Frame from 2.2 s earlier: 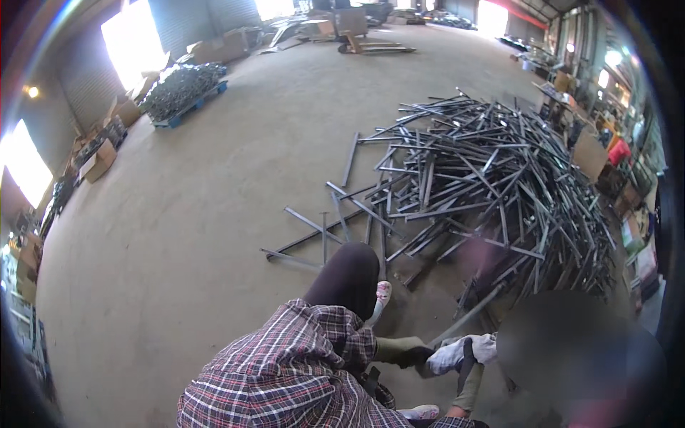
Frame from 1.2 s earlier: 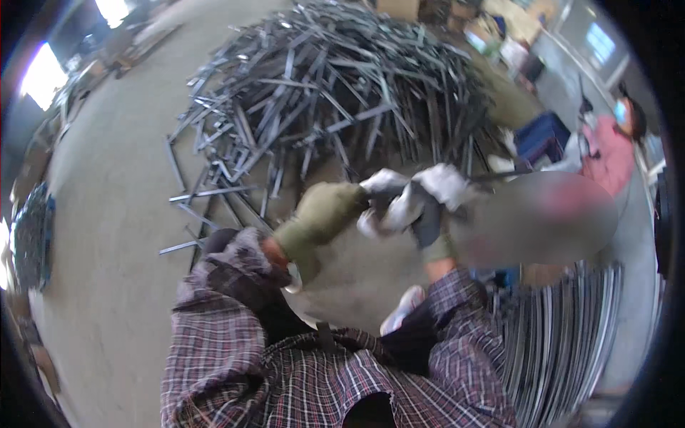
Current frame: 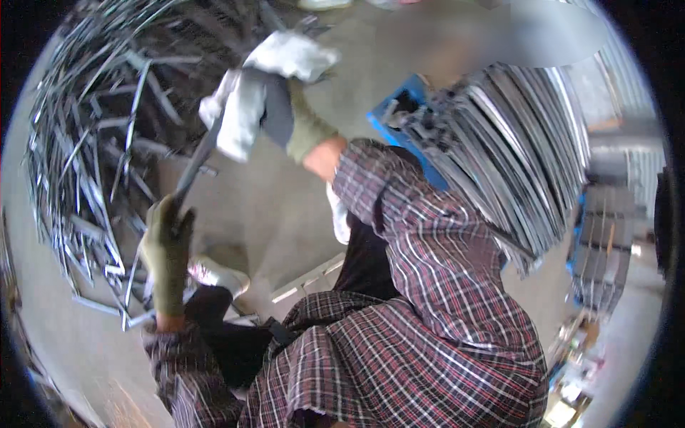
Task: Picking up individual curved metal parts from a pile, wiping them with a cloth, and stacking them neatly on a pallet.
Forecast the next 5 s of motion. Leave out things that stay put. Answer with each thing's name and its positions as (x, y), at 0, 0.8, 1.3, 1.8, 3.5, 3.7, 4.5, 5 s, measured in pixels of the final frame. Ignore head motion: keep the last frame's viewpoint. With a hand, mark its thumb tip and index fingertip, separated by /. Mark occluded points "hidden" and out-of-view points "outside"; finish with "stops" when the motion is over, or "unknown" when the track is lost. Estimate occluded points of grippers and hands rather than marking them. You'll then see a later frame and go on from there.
white wiping cloth: (255, 91) (263, 80) (272, 72) (261, 79) (249, 112) (222, 139) (249, 107) (249, 104)
curved metal strip: (205, 148) (220, 135) (216, 141) (200, 150) (193, 174) (185, 192) (199, 179) (189, 192)
left hand: (175, 220)/(165, 205) (185, 233)/(179, 224) (184, 227)/(177, 210) (181, 224)/(171, 213) (186, 209)/(175, 197) (194, 215)/(184, 206) (196, 217)/(188, 208) (189, 214)/(178, 198)
right hand: (235, 89)/(228, 97) (275, 37)/(264, 43) (283, 27)/(273, 37) (269, 58)/(258, 72) (248, 91)/(242, 95) (228, 120)/(222, 116) (249, 85)/(241, 93) (245, 86)/(240, 94)

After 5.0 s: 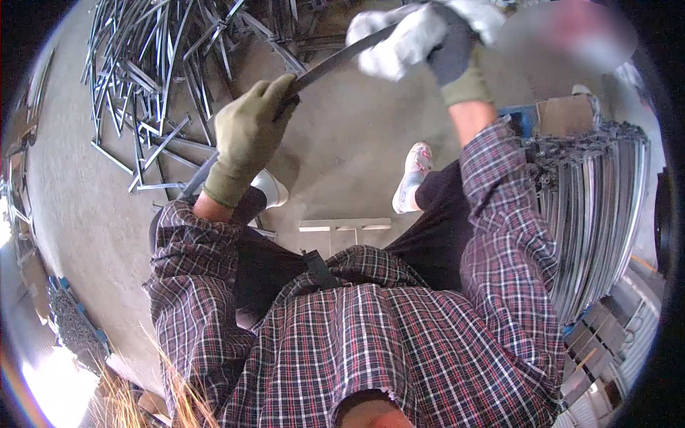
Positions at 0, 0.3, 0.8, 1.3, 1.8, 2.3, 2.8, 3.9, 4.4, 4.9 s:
white wiping cloth: (415, 36) (362, 69) (332, 81) (364, 44) (408, 45) (388, 48) (383, 65) (386, 59) (365, 61) (379, 65)
curved metal strip: (310, 77) (321, 89) (303, 75) (282, 79) (322, 80) (314, 82) (327, 79) (321, 78) (313, 84) (324, 73)
left hand: (296, 99)/(294, 76) (317, 115)/(317, 85) (300, 99)/(291, 74) (266, 100)/(254, 98) (303, 106)/(293, 99) (307, 107)/(300, 93) (313, 102)/(315, 82) (315, 98)/(316, 78) (307, 104)/(307, 87) (309, 101)/(304, 81)
right hand: (421, 19)/(412, 22) (335, 56)/(333, 45) (333, 92)/(333, 84) (351, 58)/(357, 43) (411, 26)/(405, 15) (394, 38)/(383, 35) (374, 44)/(365, 39) (390, 62)/(391, 74) (382, 45)/(370, 40) (371, 39)/(358, 48)

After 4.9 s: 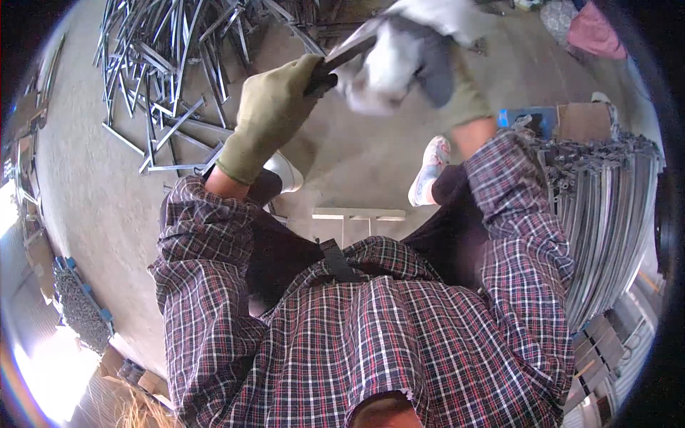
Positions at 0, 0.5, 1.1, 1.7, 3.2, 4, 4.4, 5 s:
white wiping cloth: (394, 53) (395, 51) (412, 39) (459, 24) (416, 33) (367, 57) (441, 36) (472, 33)
curved metal strip: (337, 60) (341, 62) (339, 55) (354, 50) (344, 59) (319, 73) (330, 46) (310, 30)
left hand: (322, 88)/(316, 68) (323, 89)/(328, 60) (323, 81)/(332, 52) (326, 77)/(335, 50) (336, 80)/(329, 67) (335, 77)/(336, 62) (322, 59)/(322, 38) (277, 60)/(281, 43)
right hand: (385, 27)/(373, 35) (368, 37)/(353, 37) (415, 13)/(405, 14) (419, 16)/(415, 17) (421, 26)/(402, 7) (399, 37)/(392, 21) (463, 18)/(454, 8) (482, 23)/(461, 8)

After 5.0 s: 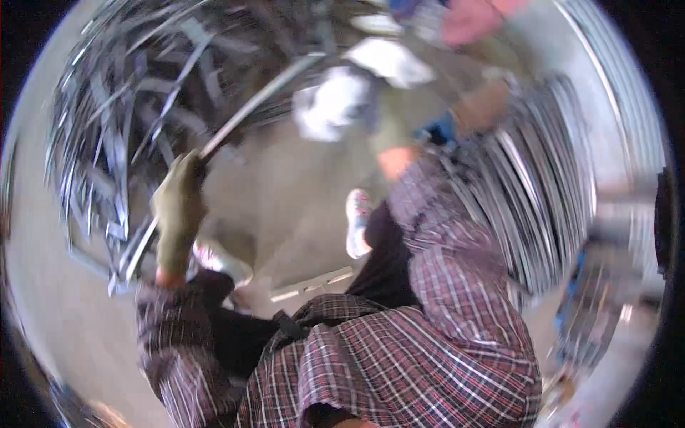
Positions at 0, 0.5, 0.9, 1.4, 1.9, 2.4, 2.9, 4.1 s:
white wiping cloth: (348, 91) (351, 65) (326, 61) (418, 60) (363, 52) (258, 165) (309, 134) (547, 121)
curved metal strip: (219, 137) (271, 105) (295, 54) (305, 89) (292, 37) (564, 96) (569, 145) hidden
left hand: (199, 172)/(199, 156) (229, 164)/(228, 155) (240, 104)/(237, 99) (200, 190)/(202, 200) (191, 110)/(191, 108) (537, 70)/(545, 57) (404, 30)/(419, 6) (188, 194)/(190, 181)
right hand: (352, 78)/(333, 72) (375, 45)/(342, 53) (345, 54)/(319, 66) (442, 41)/(432, 34) (341, 54)/(329, 47) (228, 136)/(223, 129) (249, 139)/(246, 132) (549, 127)/(547, 126)

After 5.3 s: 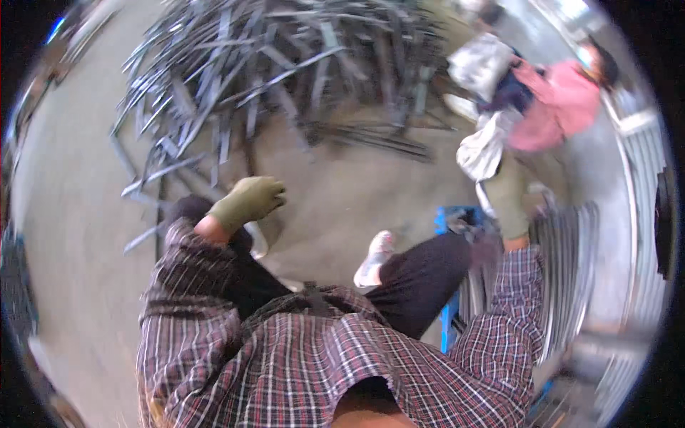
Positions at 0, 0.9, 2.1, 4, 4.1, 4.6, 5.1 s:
white wiping cloth: (484, 152) (352, 244) (346, 235) (379, 167) (387, 164) (379, 171) (380, 175)
curved metal strip: hidden hidden (240, 112) (345, 160) (351, 156) (348, 161) (346, 169)
left hand: (283, 201)/(280, 195) (213, 138)/(200, 127) (233, 132)/(242, 136) (332, 180)/(319, 172) (338, 179)/(325, 171) (330, 171)/(329, 157) (331, 185)/(322, 178)
right hand: (483, 159)/(487, 144) (361, 249)/(347, 236) (352, 238)/(346, 230) (396, 144)/(382, 135) (415, 144)/(401, 137) (407, 140)/(398, 133) (402, 145)/(390, 138)

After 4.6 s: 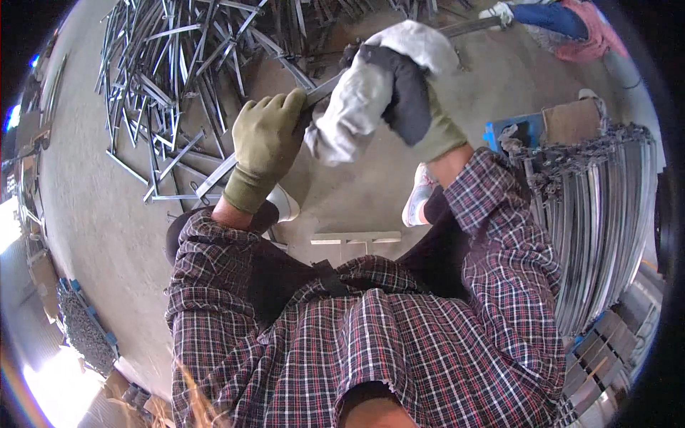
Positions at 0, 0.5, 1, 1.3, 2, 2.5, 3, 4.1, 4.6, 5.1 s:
white wiping cloth: (369, 88) (373, 92) (354, 98) (463, 48) (502, 62) (492, 70) (474, 60) (383, 95) hidden hidden
curved metal strip: (326, 88) (328, 98) (319, 97) (339, 82) (361, 101) (360, 121) (343, 99) (336, 125) (336, 98) (359, 129)
left hand: (310, 107)/(302, 92) (317, 121)/(305, 116) (320, 116)/(307, 111) (305, 115)/(292, 105) (330, 132)/(323, 143) (336, 153)/(334, 157) (318, 130)/(306, 126) (335, 133)/(329, 152) (323, 123)/(307, 123) (343, 156)/(344, 171)
right hand: (391, 43)/(377, 38) (388, 50)/(372, 47) (378, 68)/(365, 62) (478, 29)/(457, 31) (460, 41)/(441, 39) (451, 45)/(433, 42) (450, 45)/(434, 42) (404, 57)/(392, 48) unknown

